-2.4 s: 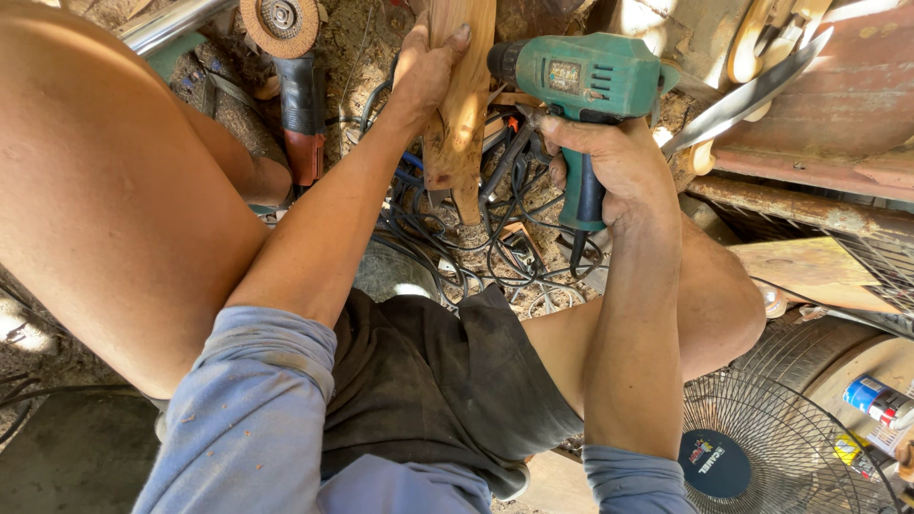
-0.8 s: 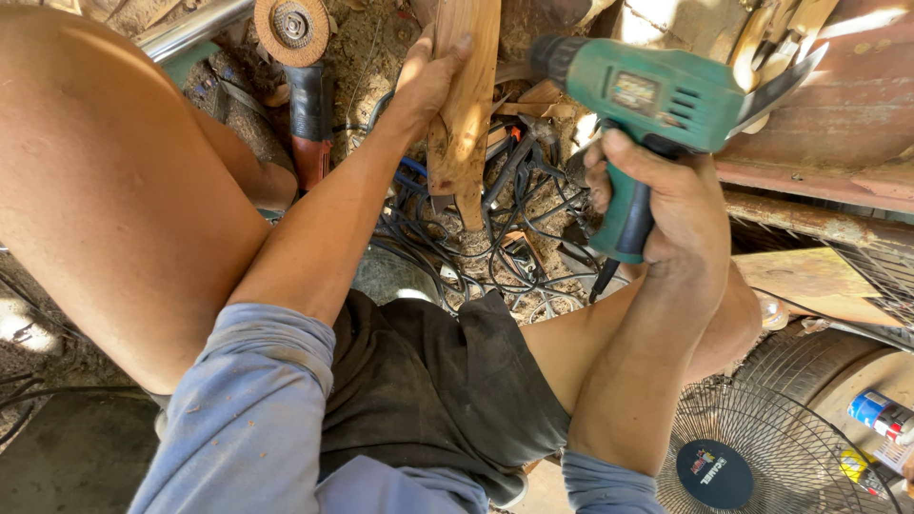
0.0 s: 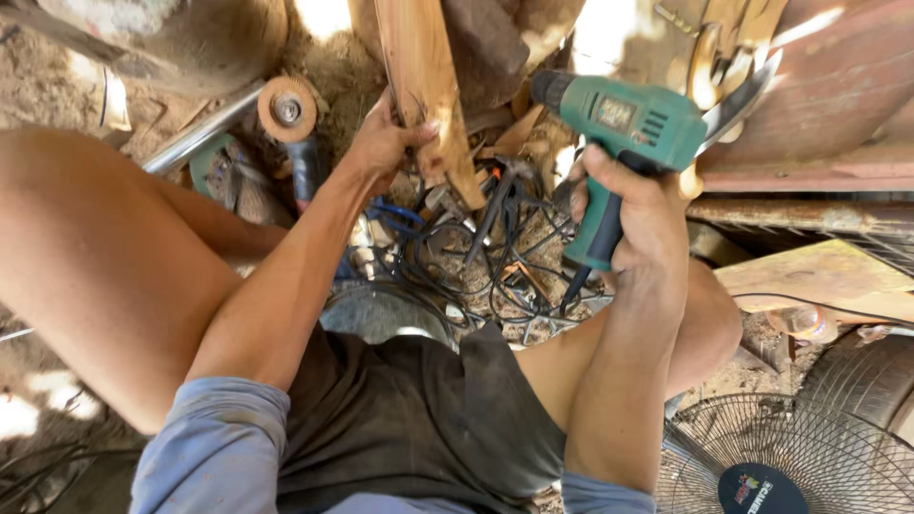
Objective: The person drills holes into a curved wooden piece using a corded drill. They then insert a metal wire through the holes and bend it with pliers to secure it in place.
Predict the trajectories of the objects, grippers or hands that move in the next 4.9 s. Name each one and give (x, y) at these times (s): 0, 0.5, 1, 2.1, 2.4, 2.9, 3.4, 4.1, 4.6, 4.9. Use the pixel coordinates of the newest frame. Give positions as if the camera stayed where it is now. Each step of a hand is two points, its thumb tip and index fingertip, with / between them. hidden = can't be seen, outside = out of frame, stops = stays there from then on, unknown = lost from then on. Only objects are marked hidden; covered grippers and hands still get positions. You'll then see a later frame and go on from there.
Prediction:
green corded drill: (621, 128) (604, 124) (570, 138) (527, 149) (526, 151) (517, 150) (509, 152) (499, 147) (505, 146) (545, 147)
curved wooden sheath: (421, 64) (451, 57) (449, 56) (438, 60) (437, 63) (444, 62) (445, 63) (443, 60) (444, 55) (444, 50)
left hand: (441, 104)/(412, 50) (428, 94)/(409, 52) (416, 92)/(405, 81) (411, 83)/(403, 68) (408, 83)/(400, 68) stops
right hand: (586, 144)/(600, 122) (569, 157)/(576, 143) (541, 171)/(546, 154) (502, 190)/(508, 166) (500, 192)/(507, 168) (490, 189)/(498, 165) (483, 192)/(493, 161) (471, 189)/(480, 161) (477, 186)/(489, 161) (514, 185)/(522, 150)

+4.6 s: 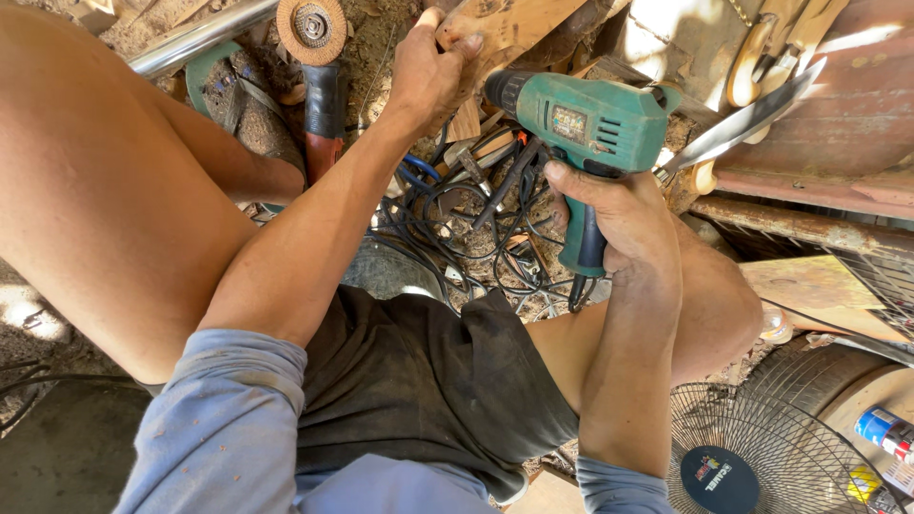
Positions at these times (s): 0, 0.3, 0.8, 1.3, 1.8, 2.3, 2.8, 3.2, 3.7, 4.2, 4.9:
green corded drill: (586, 131) (643, 141) (592, 152) (560, 155) (552, 153) (544, 157) (534, 154) (534, 154) (539, 153) (577, 157) (784, 51)
curved wooden sheath: (514, 20) (514, 15) (499, 22) (503, 26) (505, 27) (509, 24) (515, 21) (526, 18) (520, 18) outside outside
left hand: (476, 40)/(459, 27) (476, 38)/(454, 21) (468, 29)/(464, 16) (469, 20)/(459, 22) (470, 23)/(457, 19) (473, 25)/(457, 13) (475, 24)/(460, 12) (484, 37)/(462, 5) (478, 42)/(462, 2) (482, 49)/(459, 23) (457, 7)/(468, 38)
right hand: (549, 168)/(560, 144) (601, 175)/(610, 140) (561, 197)/(574, 171) (539, 199)/(549, 175) (533, 196)/(541, 171) (525, 199)/(533, 183) (515, 195)/(523, 164) (510, 195)/(523, 158) (511, 195)/(525, 160) (551, 201)/(557, 171) (670, 132)/(724, 94)

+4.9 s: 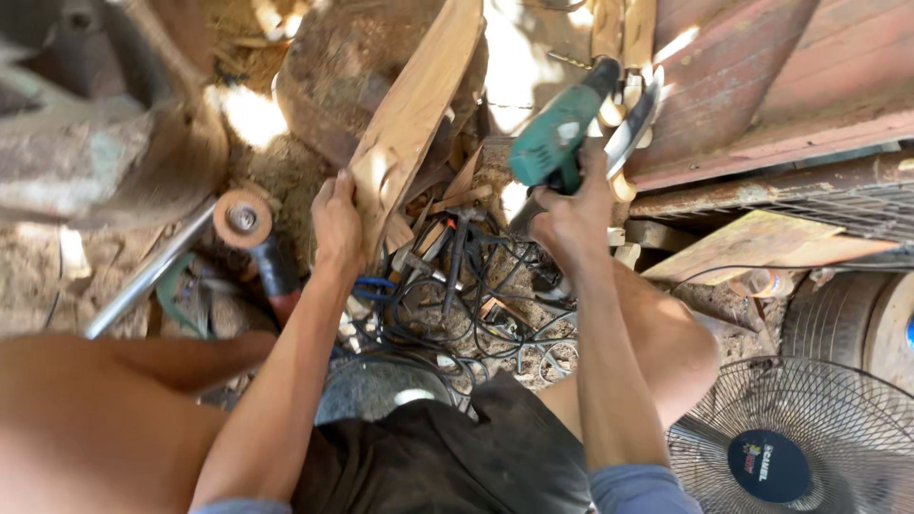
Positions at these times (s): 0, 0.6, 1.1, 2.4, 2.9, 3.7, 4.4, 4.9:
green corded drill: (557, 136) (525, 102) (531, 113) stops
curved wooden sheath: (421, 100) (397, 15) (351, 0) (239, 326) (228, 181) (177, 241) (334, 235) (349, 234)
thin metal wire: hidden hidden hidden hidden hidden hidden (417, 224) (402, 254)
left hand: (342, 172)/(362, 186) (314, 182)/(334, 187) (319, 196)/(325, 191) (333, 290)/(350, 198) (303, 229)/(327, 144) (298, 203)/(298, 167) (358, 303)/(316, 295) (388, 272)/(371, 252)
right hand: (542, 194)/(571, 148) (513, 138)/(541, 105) (534, 62)/(494, 72) (463, 140)/(460, 132) (391, 174)/(398, 159) (392, 282)/(383, 270) (417, 210)/(422, 209) (451, 204)/(451, 207)

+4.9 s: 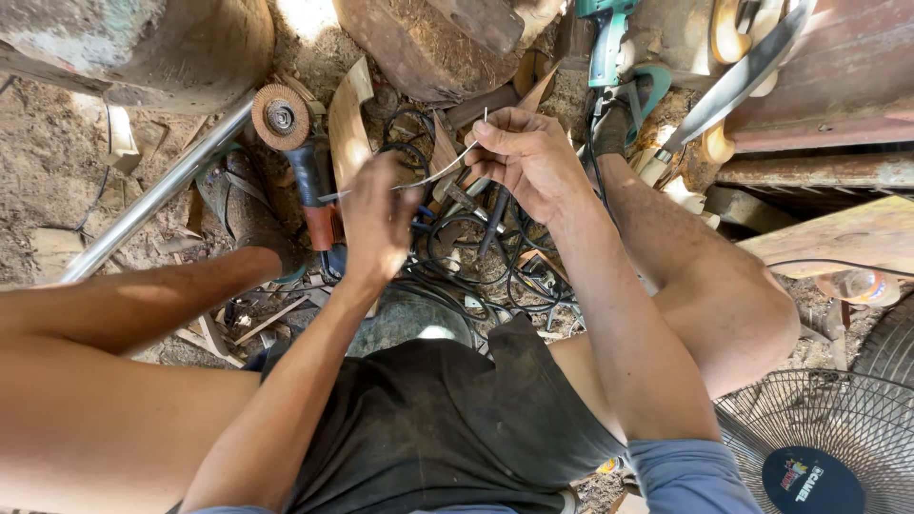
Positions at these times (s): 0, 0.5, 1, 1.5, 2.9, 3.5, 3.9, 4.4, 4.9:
thin metal wire: (426, 180) (454, 141) (427, 101) (418, 69) (432, 62) (427, 71) (437, 64) (404, 48) (432, 33)
hammer with dark metal handle: (496, 217) (496, 217) (496, 217) (509, 192) (531, 42) (503, 63) (520, 62) (522, 47) (527, 46)
left hand: (411, 197)/(394, 174) (444, 150)/(453, 143) (420, 106)/(434, 102) (420, 66)/(423, 67) (426, 70)/(436, 68) (433, 63)/(433, 67) (436, 63)/(442, 70) (408, 55)/(423, 47) (440, 47)/(441, 40)
right hand: (485, 126)/(485, 131) (503, 96)/(504, 94) (536, 99)/(535, 104) (493, 200)/(527, 186) (515, 70)/(527, 60) (498, 87)/(511, 71) (505, 81)/(516, 74) (513, 67)/(527, 60) (509, 72)/(522, 68)

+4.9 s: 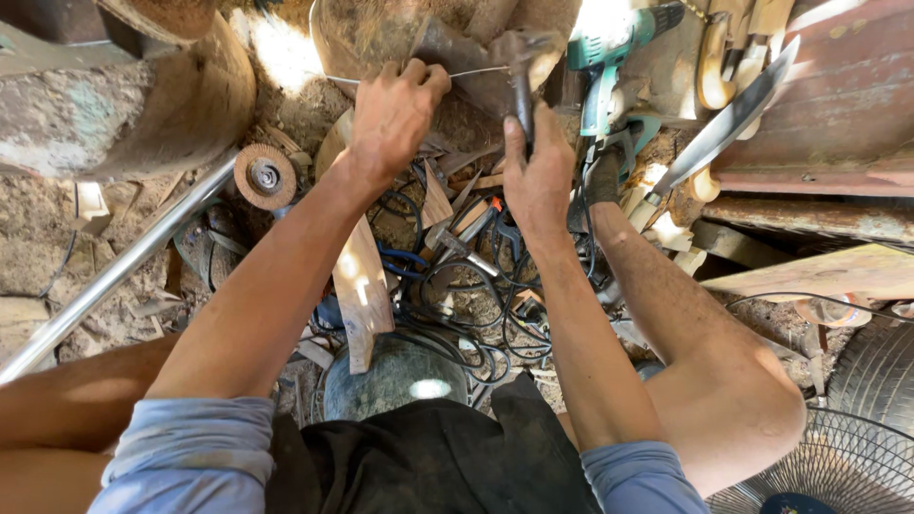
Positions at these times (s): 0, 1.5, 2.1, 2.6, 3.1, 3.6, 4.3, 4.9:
curved wooden sheath: (356, 251) (356, 251) (356, 251) (356, 251) (356, 251) (349, 218) (381, 185) (383, 217)
thin metal wire: (421, 79) (432, 181) (393, 251) (415, 289) (429, 260) (421, 241) (357, 420) (372, 386)
hammer with dark metal handle: (523, 97) (477, 282) stops
left hand: (430, 93)/(431, 84) (437, 202)/(440, 195) (323, 220)/(355, 222) (368, 241)/(386, 294) (353, 208)/(380, 222) (403, 288)/(362, 259) (308, 232)/(395, 205) (326, 246)/(406, 188)
right hand: (506, 126)/(518, 119) (444, 222)/(432, 215) (449, 263)/(437, 278) (433, 287)/(432, 313) (437, 266)/(454, 296) (420, 247)/(419, 244) (375, 433)/(361, 418) (390, 397)/(375, 377)

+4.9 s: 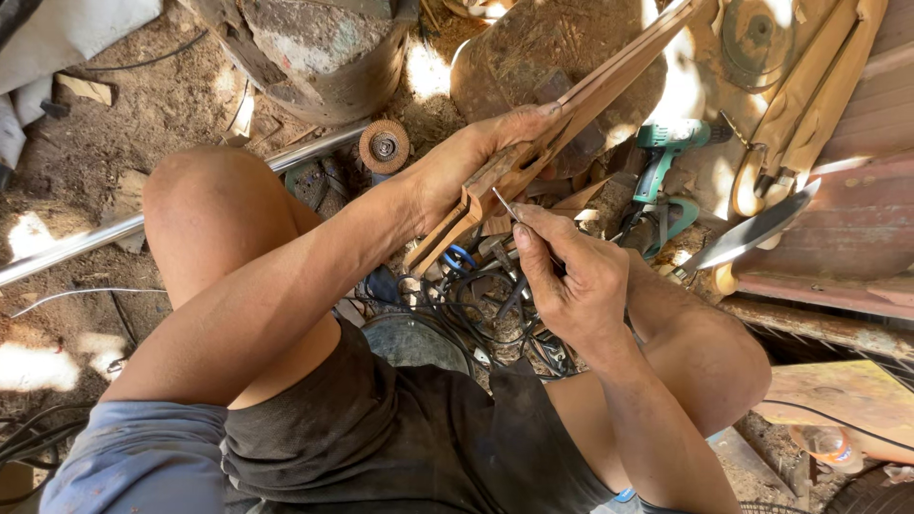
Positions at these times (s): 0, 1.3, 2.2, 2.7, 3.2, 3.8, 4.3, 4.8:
curved wooden sheath: (557, 126) (533, 140) (547, 142) (581, 124) (620, 124) (638, 112) (621, 128) (604, 148)
thin metal wire: (514, 217) (517, 223) (520, 224) (491, 237) (491, 243) (535, 328) (443, 241) (463, 233)
left hand: (537, 114)/(563, 128) (544, 121)/(568, 131) (552, 117)/(565, 151) (563, 155)/(557, 135) (534, 152)/(536, 125) (524, 133)/(525, 134) (492, 144)/(500, 171) (493, 145)/(492, 172)
right hand: (521, 230)/(520, 210) (526, 237)/(517, 223) (527, 238)/(525, 221) (497, 253)/(495, 243) (496, 254)/(493, 233) (518, 255)/(480, 256) (445, 269)/(439, 259) (463, 260)/(475, 237)

